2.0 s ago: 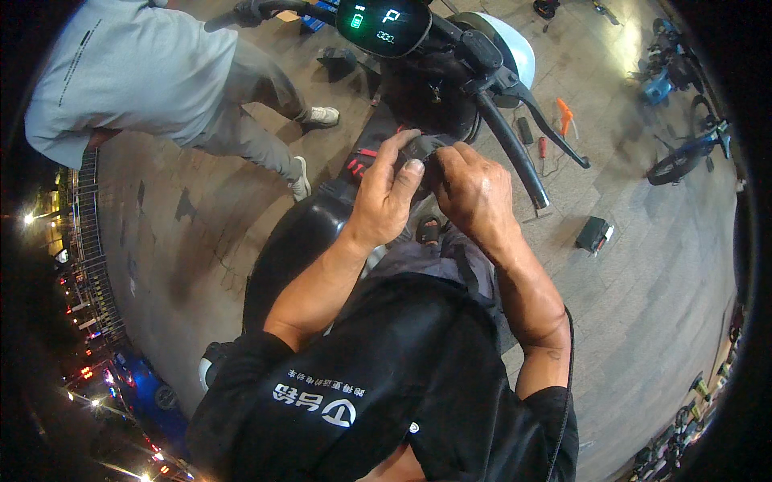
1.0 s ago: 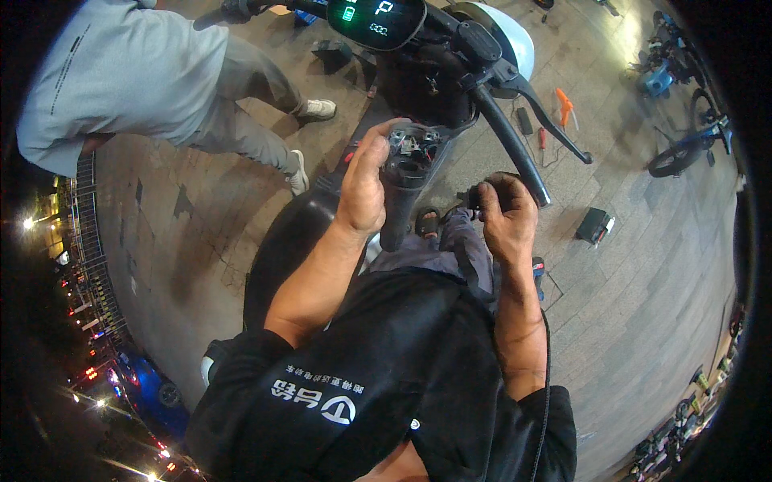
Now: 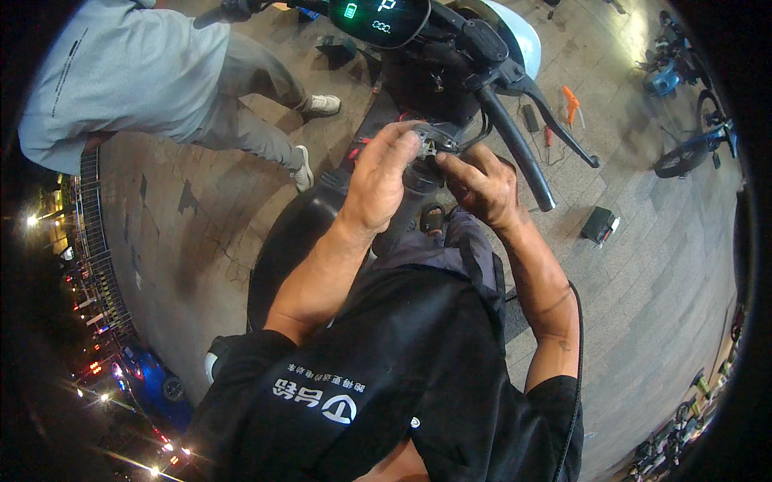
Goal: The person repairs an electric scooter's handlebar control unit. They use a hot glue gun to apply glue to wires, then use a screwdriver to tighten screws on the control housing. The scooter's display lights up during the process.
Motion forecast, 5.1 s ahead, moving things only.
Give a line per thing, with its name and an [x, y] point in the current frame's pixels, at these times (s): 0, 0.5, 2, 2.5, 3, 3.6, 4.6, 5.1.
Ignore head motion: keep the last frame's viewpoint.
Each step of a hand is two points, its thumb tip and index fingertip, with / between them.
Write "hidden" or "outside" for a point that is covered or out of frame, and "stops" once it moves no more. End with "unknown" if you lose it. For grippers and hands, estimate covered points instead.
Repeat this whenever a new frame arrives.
small black plastic housing cover: hidden hidden hidden [455, 155] [431, 151] [423, 153] stops
left hand: [408, 135]/[427, 126] [422, 142]/[429, 131] [401, 136]/[424, 127] [392, 138]/[417, 129] [392, 144]/[413, 130] [379, 137]/[416, 129] [389, 144]/[417, 129] [414, 161]/[417, 133]
right hand: [452, 176]/[440, 157] [452, 185]/[426, 157] [461, 189]/[446, 159] [463, 160]/[464, 146] [446, 162]/[450, 149] [441, 161]/[439, 150] [443, 160]/[443, 154] [439, 157]/[454, 153]

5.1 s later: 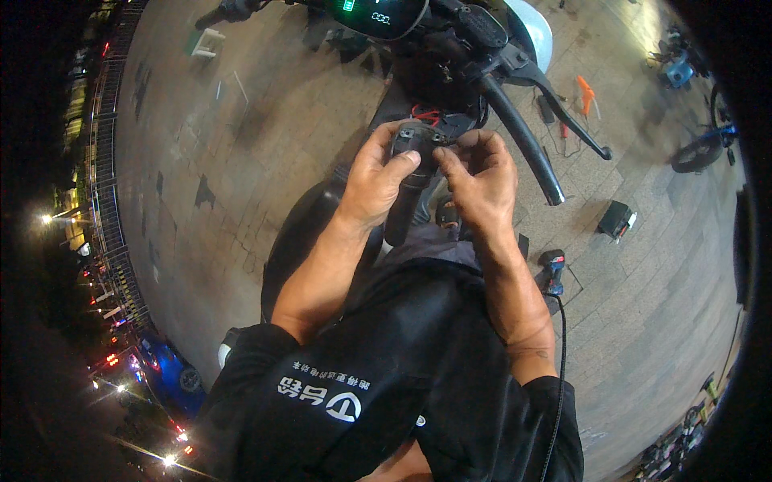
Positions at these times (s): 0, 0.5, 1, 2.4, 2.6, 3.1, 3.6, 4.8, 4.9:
small black plastic housing cover: [421, 148] [418, 145] [417, 150] [422, 148] [459, 150] [462, 159] [441, 147] [419, 152] [419, 151]
left hand: [413, 156]/[416, 126] [413, 156]/[413, 123] [418, 166]/[416, 126] [371, 123]/[416, 119] [373, 123]/[418, 119] [372, 125]/[421, 130] [374, 126]/[419, 132] [410, 155]/[413, 127] [413, 158]/[415, 128]
right hand: [439, 151]/[455, 147] [439, 151]/[444, 144] [441, 152]/[458, 158] [456, 152]/[449, 152] [469, 148]/[459, 152] [472, 166]/[467, 163] [443, 159]/[436, 128] [433, 160]/[439, 164] [433, 159]/[440, 165]

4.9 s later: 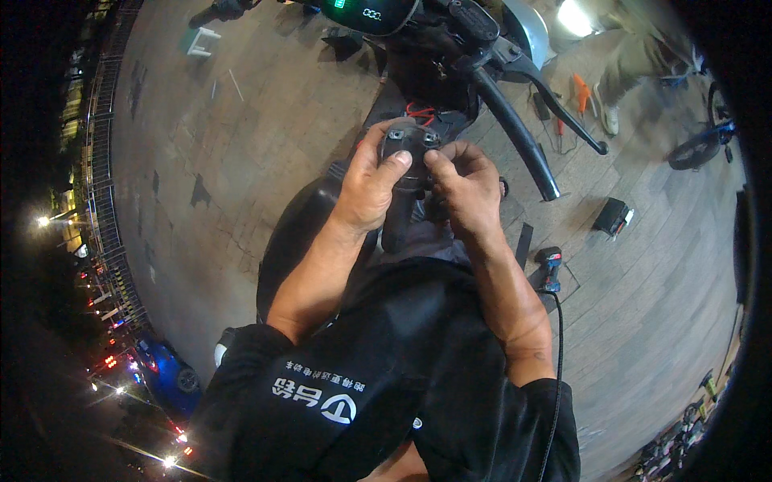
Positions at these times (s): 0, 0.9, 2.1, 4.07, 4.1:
black throttle grip with switch housing: [409, 176] [417, 179] [421, 187] [425, 176] [425, 175]
left hand: [406, 155]/[408, 124] [422, 163]/[413, 125] [434, 173]/[418, 127] [422, 153]/[416, 126] [421, 152]/[416, 126]

